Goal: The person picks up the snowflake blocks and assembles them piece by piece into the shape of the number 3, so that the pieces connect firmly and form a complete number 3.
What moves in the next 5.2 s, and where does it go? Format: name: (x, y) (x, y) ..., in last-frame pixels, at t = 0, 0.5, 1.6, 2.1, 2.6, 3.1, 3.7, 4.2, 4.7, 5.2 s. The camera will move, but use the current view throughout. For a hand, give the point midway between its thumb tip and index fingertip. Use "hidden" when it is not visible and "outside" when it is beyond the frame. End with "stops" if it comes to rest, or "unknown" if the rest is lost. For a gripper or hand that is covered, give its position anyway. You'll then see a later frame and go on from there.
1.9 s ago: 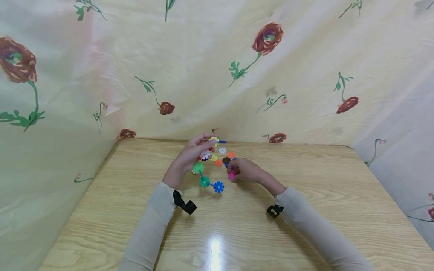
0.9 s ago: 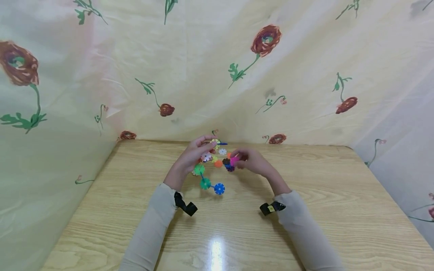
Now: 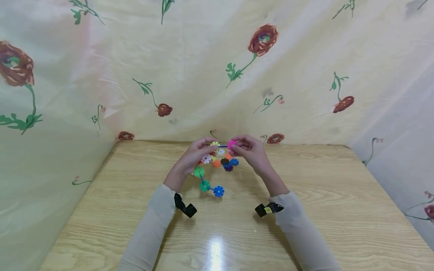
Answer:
pink snowflake block: (232, 145) (230, 147) (229, 150) (228, 147) (230, 149) (226, 147) (226, 146) (225, 145) stops
brown snowflake block: (224, 162) (224, 162) (224, 162) (224, 162) (224, 162) (224, 162) (225, 161) (229, 159) (234, 146) (231, 144)
right hand: (238, 144) (238, 145) (239, 149) (237, 145) (240, 146) (232, 160) (231, 163) (235, 161) (238, 148) (240, 144)

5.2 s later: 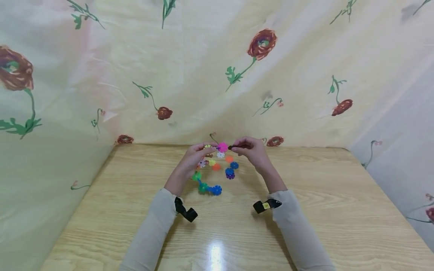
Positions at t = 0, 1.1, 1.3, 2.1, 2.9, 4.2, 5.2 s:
multicolored snowflake block chain: (200, 168) (200, 168) (201, 167) (204, 169) (203, 176) stops
brown snowflake block: (231, 147) (228, 149) (228, 147) (229, 147) (227, 151) stops
blue snowflake block: (229, 172) (229, 172) (229, 172) (229, 172) (229, 172) (231, 172) (236, 153)
right hand: (240, 147) (235, 148) (234, 147) (236, 147) (232, 152) (235, 172) (243, 150)

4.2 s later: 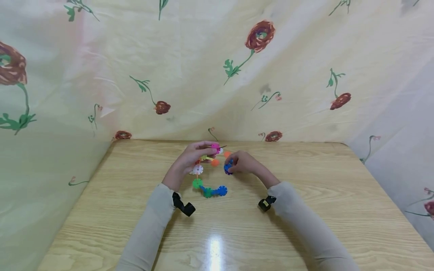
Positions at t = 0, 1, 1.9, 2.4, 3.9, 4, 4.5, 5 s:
pink snowflake block: (216, 148) (216, 150) (218, 151) (217, 152) (216, 150) (216, 151) (220, 157) (222, 157)
brown snowflake block: (222, 147) (224, 149) (225, 150) (224, 151) (223, 151) (223, 152) (227, 159) (229, 158)
blue snowflake block: (229, 166) (233, 147) (232, 148) (231, 150) (229, 151) (230, 152) (234, 160) (236, 159)
left hand: (224, 147) (224, 149) (227, 150) (226, 151) (221, 151) (221, 152) (226, 157) (227, 158)
right hand: (234, 168) (241, 145) (239, 145) (238, 147) (237, 148) (237, 149) (238, 158) (235, 160)

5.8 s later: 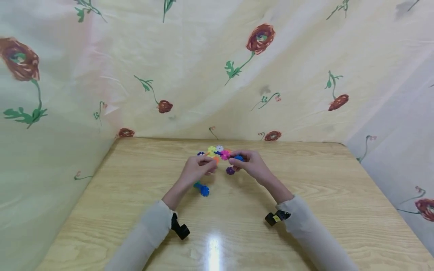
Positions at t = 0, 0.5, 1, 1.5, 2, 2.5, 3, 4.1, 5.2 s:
multicolored snowflake block chain: (200, 160) (199, 157) (200, 158) (203, 156) (203, 155) (203, 154) (206, 153) (210, 148) (207, 149)
pink snowflake block: (225, 155) (221, 165) (217, 176) (218, 174) (218, 172) (217, 171) (219, 174) (219, 171) (219, 170)
brown snowflake block: (232, 157) (225, 170) (217, 183) (218, 181) (219, 180) stops
blue snowflake block: (239, 159) (230, 178) (218, 190) (218, 188) stops
purple snowflake block: (231, 170) (231, 170) (231, 170) (230, 170) (231, 170) (227, 164) (224, 166) stops
left hand: (223, 161) (227, 166) (222, 175) (224, 174) (224, 173) stops
right hand: (236, 159) (230, 172) (236, 169) (236, 170) (238, 171) (234, 164) (231, 166) (231, 165) (234, 158)

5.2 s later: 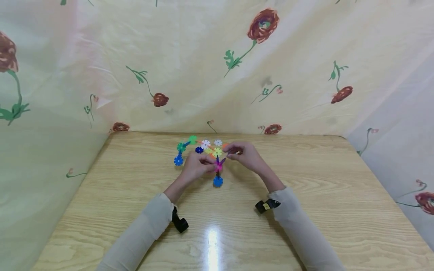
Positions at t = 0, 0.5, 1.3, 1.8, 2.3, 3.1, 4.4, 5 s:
blue snowflake block: (231, 152) (231, 152) (232, 156) (230, 153) (226, 153) (224, 155) stops

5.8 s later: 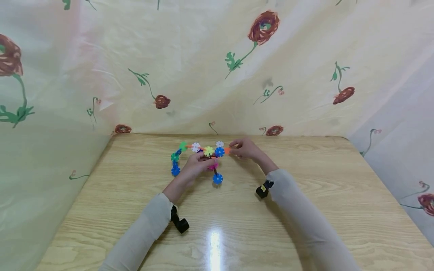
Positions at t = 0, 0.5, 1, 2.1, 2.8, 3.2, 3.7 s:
multicolored snowflake block chain: (196, 148) (195, 146) (198, 142) (201, 139) (202, 138) (203, 138) (200, 135)
pink snowflake block: (214, 166) (212, 166) (209, 166) (204, 166) (204, 167) (204, 166) (205, 164)
blue snowflake block: (218, 178) (216, 178) (210, 178) (197, 179) (196, 179) (195, 179) (198, 176)
orange snowflake block: (229, 151) (229, 154) (228, 149) (222, 152) (220, 156) (221, 156) (222, 151)
right hand: (236, 150) (237, 154) (234, 151) (228, 154) (227, 156) (227, 156) (227, 153)

